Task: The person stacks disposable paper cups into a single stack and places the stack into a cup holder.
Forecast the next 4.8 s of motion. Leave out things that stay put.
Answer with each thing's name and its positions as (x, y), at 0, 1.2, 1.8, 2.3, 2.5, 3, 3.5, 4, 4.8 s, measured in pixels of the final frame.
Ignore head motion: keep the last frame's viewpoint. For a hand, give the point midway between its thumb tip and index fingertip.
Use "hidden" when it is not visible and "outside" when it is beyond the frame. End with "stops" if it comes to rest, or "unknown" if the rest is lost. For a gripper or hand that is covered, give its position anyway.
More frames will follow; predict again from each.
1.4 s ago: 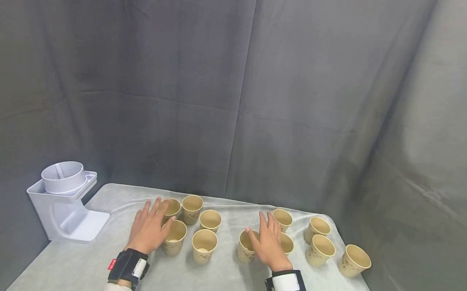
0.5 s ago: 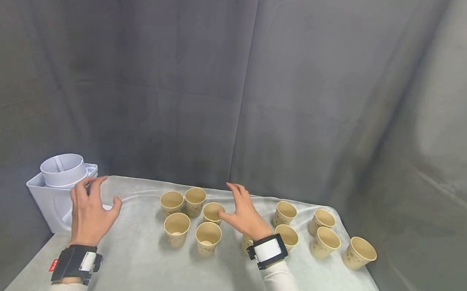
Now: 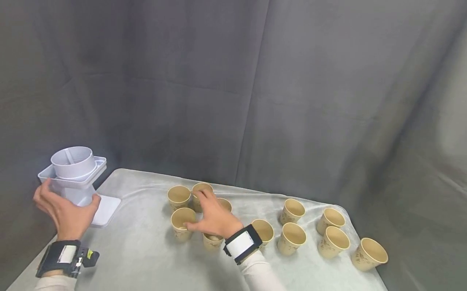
white plastic cup holder: (77, 184) (77, 187) (100, 189) (123, 202) (125, 207) stops
brown paper cup: (182, 223) (178, 225) (193, 246) (212, 269) stops
left hand: (85, 184) (71, 191) (93, 194) (114, 202) (116, 207) (116, 211) (152, 241) (211, 261) (220, 263)
right hand: (192, 204) (179, 219) (191, 239) (210, 261) (209, 264) (208, 264) (223, 234) (214, 225) (210, 229)

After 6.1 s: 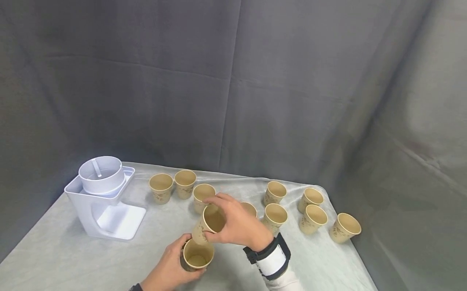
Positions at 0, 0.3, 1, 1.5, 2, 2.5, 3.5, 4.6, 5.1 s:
brown paper cup: (197, 255) (192, 260) (188, 262) (187, 262) (187, 260) (194, 259) stops
brown paper cup: (209, 222) (203, 240) (196, 249) (195, 252) (195, 252) (200, 252) stops
right hand: (206, 214) (201, 234) (194, 248) (193, 252) (192, 249) (184, 211) (198, 191) (201, 191) (203, 194)

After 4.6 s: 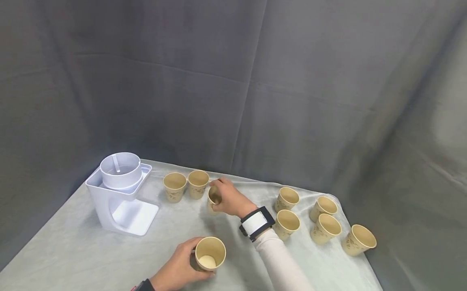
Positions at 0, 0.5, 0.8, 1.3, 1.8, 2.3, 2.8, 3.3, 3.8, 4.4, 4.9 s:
brown paper cup: (215, 199) (217, 202) (221, 216) (215, 236) (213, 248) (208, 252) stops
brown paper cup: (260, 222) (260, 222) (260, 222) (260, 222) (260, 222) (260, 222) (260, 222) (260, 222) (253, 221) (250, 224) (250, 227)
right hand: (213, 192) (216, 196) (218, 208) (212, 228) (208, 241) (204, 245) (204, 245) (231, 215) (246, 211) (247, 214) (246, 216)

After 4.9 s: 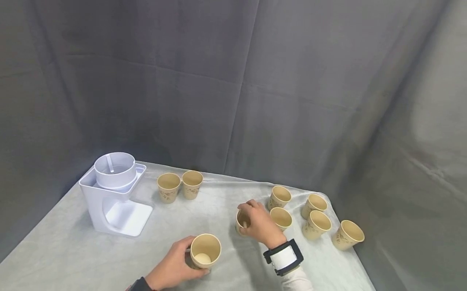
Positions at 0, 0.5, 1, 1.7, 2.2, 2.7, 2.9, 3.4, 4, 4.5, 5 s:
brown paper cup: (243, 221) (237, 218) (232, 227) (215, 240) (206, 248) stops
right hand: (240, 214) (232, 210) (228, 217) (209, 234) (197, 244) (198, 244) (198, 246) (227, 226) (265, 210) (271, 208) (272, 211)

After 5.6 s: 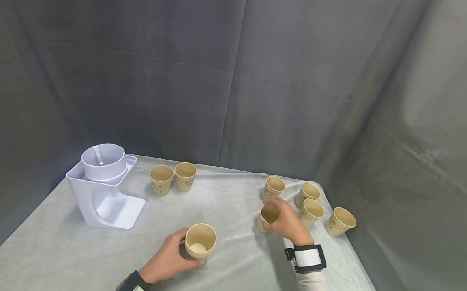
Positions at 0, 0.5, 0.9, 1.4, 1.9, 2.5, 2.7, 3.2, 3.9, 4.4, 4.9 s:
brown paper cup: (268, 217) (253, 224) (233, 227) (213, 234) (206, 235) (197, 238) (195, 239) (195, 239) (200, 239) stops
right hand: (263, 210) (248, 215) (232, 218) (212, 226) (201, 229) (191, 232) (191, 231) (190, 231) (235, 192) (260, 180) (263, 181)

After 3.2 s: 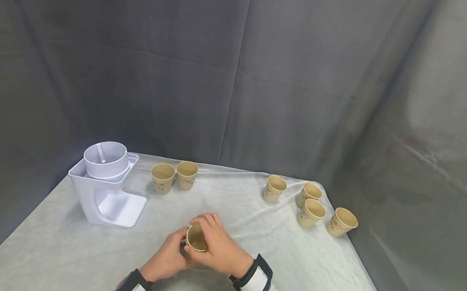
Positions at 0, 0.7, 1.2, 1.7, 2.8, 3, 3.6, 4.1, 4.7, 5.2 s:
brown paper cup: (274, 188) (274, 188) (274, 188) (267, 186) (243, 201) (242, 207) (218, 239) (213, 242) (205, 244) (201, 246)
right hand: (192, 230) (236, 192) (262, 180) (264, 181) (242, 190) (239, 193) (216, 218) (207, 225) (198, 229) (194, 231)

